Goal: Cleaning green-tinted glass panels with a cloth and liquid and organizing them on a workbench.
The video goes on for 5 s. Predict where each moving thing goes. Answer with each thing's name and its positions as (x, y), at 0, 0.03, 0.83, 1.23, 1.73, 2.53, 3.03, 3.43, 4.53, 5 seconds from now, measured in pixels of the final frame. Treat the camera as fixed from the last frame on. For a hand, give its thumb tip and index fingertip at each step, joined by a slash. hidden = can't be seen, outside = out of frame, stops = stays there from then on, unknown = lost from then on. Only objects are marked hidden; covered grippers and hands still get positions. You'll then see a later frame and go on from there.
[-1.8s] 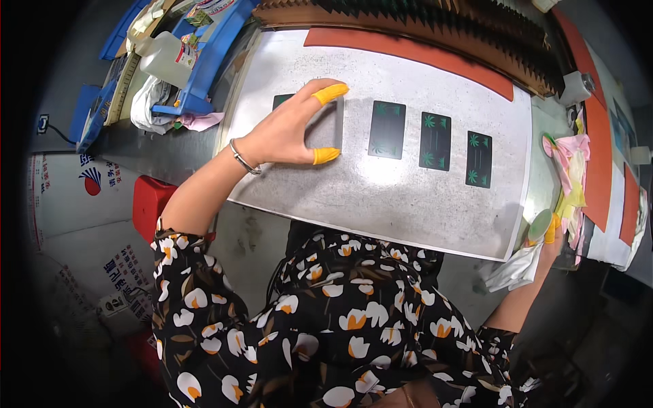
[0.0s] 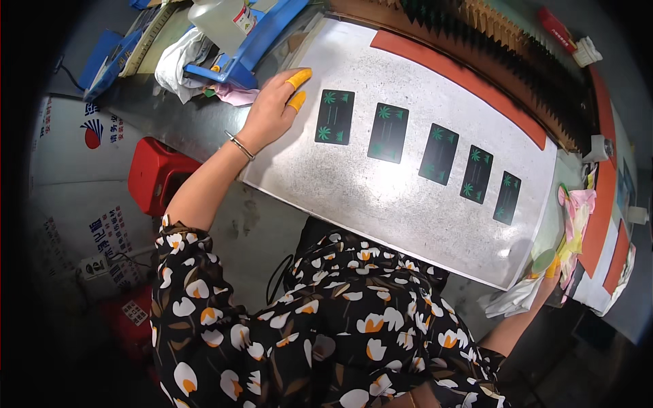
white cloth with round green pad: (522, 290) (523, 290) (525, 295) (525, 294) (501, 196) (296, 7) outside (459, 49) (521, 224) (504, 203)
translucent squeeze bottle with beige cap: (222, 20) (222, 20) (222, 20) (222, 20) (222, 20) (226, 36) (230, 33) (207, 10) (229, 7) (229, 7)
left hand: (298, 96)/(307, 76) (298, 96)/(307, 76) (290, 106)/(308, 83) (294, 106)/(310, 85) (213, 56)/(180, 47) (244, 53)/(225, 41) (240, 47)/(226, 37) (217, 28)/(206, 19) (465, 239)/(488, 209) (462, 246)/(483, 216)
right hand: (553, 250)/(551, 245) (553, 248)/(551, 243) (553, 266)/(552, 258) (551, 261)/(552, 253) (519, 117)/(502, 113) outside outside outside (521, 178)/(527, 176) (501, 156)/(507, 158)

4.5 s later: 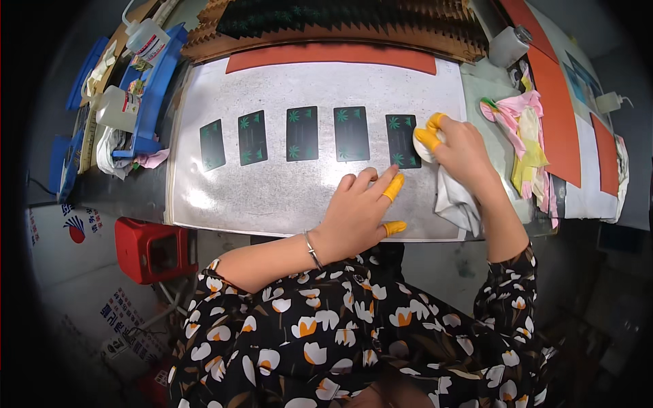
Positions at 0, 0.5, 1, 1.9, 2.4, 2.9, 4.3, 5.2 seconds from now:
dark glass panel with green leaf print: (302, 134) (302, 134) (302, 134) (302, 134) (302, 134) (302, 134) (302, 134) (303, 148)
white cloth with round green pad: (449, 184) (424, 168) (430, 221) (393, 227) (345, 189) (329, 194) (268, 191) (451, 249)
left hand: (384, 223)/(394, 184) (384, 231)/(394, 193) (346, 223)/(345, 182) (309, 226)/(302, 189) (309, 232)/(300, 194) (265, 225)/(257, 194) (221, 203)/(214, 184) (299, 177)/(301, 110)
right hand: (424, 135)/(436, 130) (397, 123)/(409, 121) (398, 178)/(409, 171) (356, 183)/(367, 177) (316, 144)/(325, 137) (292, 156)/(299, 146) (223, 159)/(227, 155) (470, 197)/(468, 198)

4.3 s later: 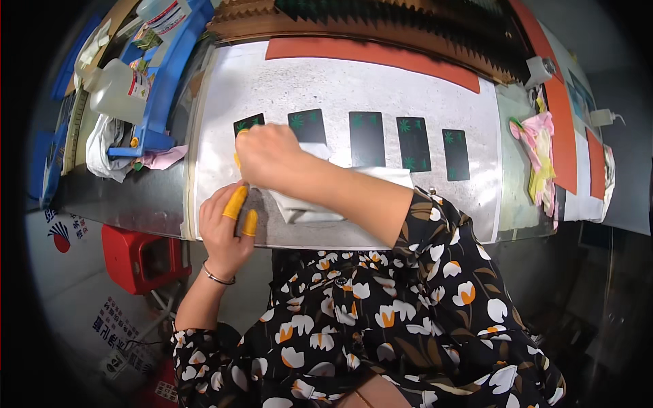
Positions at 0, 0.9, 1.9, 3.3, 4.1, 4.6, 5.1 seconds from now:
dark glass panel with green leaf print: (307, 130) (307, 130) (307, 130) outside hidden hidden hidden
dark glass panel with green leaf print: (366, 140) (363, 154) outside hidden hidden hidden hidden
dark glass panel with green leaf print: (413, 144) (413, 144) (413, 144) (413, 144) (414, 155) outside hidden
white cloth with round green pad: (306, 199) (481, 245) (483, 249) (483, 239) (475, 230) (482, 249) (486, 235)
left hand: (250, 217)/(242, 195) (356, 185)/(361, 110) outside outside (403, 178)/(402, 114) outside outside
right hand: (248, 163)/(251, 157) (502, 199)/(499, 200) (509, 210)/(504, 211) (509, 197)/(506, 198) (495, 189)/(490, 190) (506, 212)/(502, 212) (512, 202)/(507, 200)

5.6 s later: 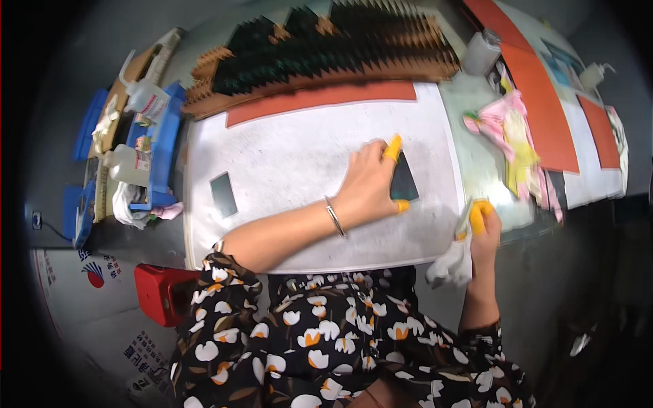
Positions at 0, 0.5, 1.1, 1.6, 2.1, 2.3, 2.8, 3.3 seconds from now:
dark glass panel with green leaf print: (223, 195) (223, 195) (223, 195) (228, 209) (294, 43) hidden hidden hidden
dark glass panel with green leaf print: (403, 177) (315, 36) hidden hidden hidden hidden hidden hidden
white cloth with round green pad: (454, 255) (456, 273) (467, 280) (472, 249) (483, 229) (499, 227) stops
long slotted wooden rack full of panels: (321, 63) (321, 63) (321, 63) (321, 63) (321, 63) (321, 63) (325, 87) (332, 107)
left hand: (399, 204)/(393, 145) (311, 51)/(311, 24) (251, 201)/(239, 135) (238, 227)/(218, 174) (288, 53)/(292, 29) (299, 43)/(309, 18) (297, 128)/(290, 102) (314, 146)/(343, 130)
right hand: (471, 209)/(467, 207) (472, 233)/(470, 234) (482, 237)/(477, 241) (481, 191)/(486, 190) (476, 187)/(479, 167) (500, 159)/(502, 140) (441, 63)/(432, 69) (463, 86)/(450, 82)

